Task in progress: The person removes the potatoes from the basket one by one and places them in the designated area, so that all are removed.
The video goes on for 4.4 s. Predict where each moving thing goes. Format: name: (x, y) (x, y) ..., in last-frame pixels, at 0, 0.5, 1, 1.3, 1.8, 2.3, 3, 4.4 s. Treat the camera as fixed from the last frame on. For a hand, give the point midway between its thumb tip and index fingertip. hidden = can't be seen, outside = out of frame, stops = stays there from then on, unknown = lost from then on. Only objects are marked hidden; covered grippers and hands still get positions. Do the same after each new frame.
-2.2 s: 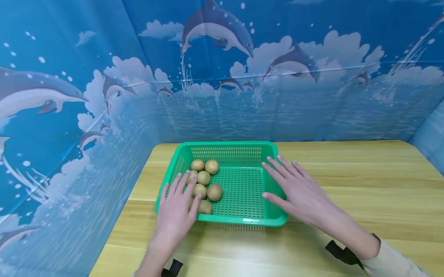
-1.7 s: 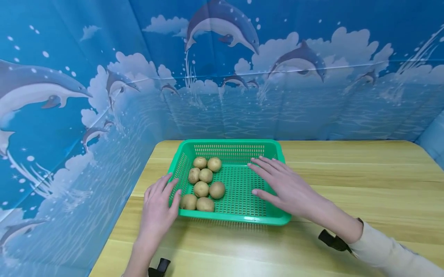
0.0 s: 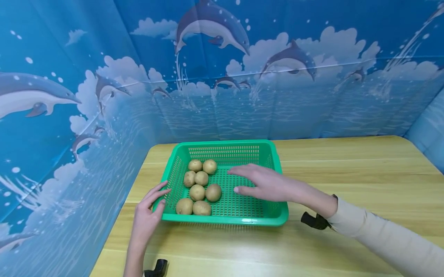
right hand: (237, 182) (232, 171) (223, 162) (218, 159) (213, 158) (213, 162) (213, 165) (212, 167)

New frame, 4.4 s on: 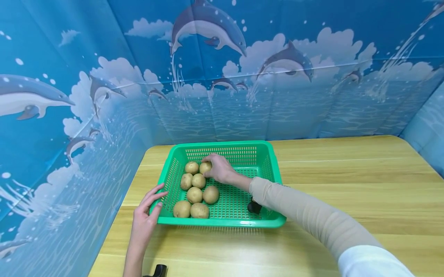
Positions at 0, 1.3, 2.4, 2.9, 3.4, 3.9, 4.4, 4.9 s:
round light-yellow potato: (205, 168) (202, 160) (201, 163) (205, 159) (216, 157) (231, 155) (247, 155) (264, 155)
right hand: (209, 169) (204, 159) (203, 164) (207, 161) (219, 157) (234, 155) (251, 155) (268, 155)

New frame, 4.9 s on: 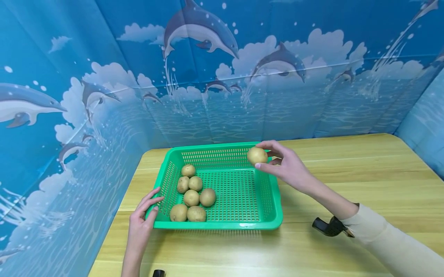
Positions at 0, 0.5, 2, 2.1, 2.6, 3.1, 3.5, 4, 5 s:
round light-yellow potato: (257, 156) (273, 155) (287, 166) (288, 166) (292, 166) (293, 169) stops
right hand: (263, 156) (279, 154) (291, 165) (292, 166) (296, 166) (295, 168) (296, 169) (299, 168) (296, 166)

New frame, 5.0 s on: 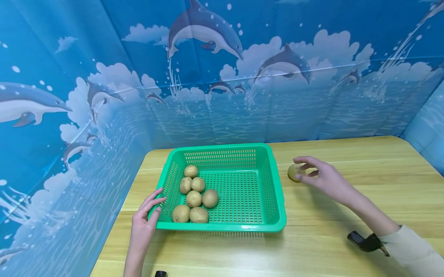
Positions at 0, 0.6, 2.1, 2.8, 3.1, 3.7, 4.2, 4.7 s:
right hand: (300, 168) (287, 168) (253, 190) (240, 184) (229, 183) (216, 184) (214, 189) (215, 198)

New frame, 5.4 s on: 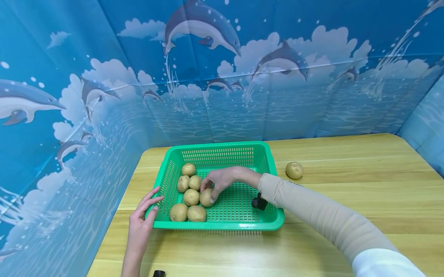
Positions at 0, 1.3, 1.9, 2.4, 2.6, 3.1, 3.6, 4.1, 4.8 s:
oval brown potato: (207, 198) (203, 188) (198, 181) (199, 178) (199, 177) (200, 174) (205, 169) (215, 166) (231, 165)
right hand: (213, 198) (209, 190) (204, 182) (205, 180) (205, 178) (204, 175) (210, 171) (220, 170) (236, 168)

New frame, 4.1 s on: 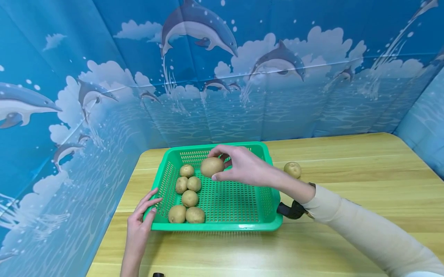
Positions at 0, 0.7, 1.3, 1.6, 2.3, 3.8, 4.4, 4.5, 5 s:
oval brown potato: (212, 167) (229, 165) (245, 163) (253, 162) (268, 162) (305, 163) (314, 167) stops
right hand: (218, 170) (234, 168) (251, 166) (258, 164) (274, 164) (311, 162) (318, 165) stops

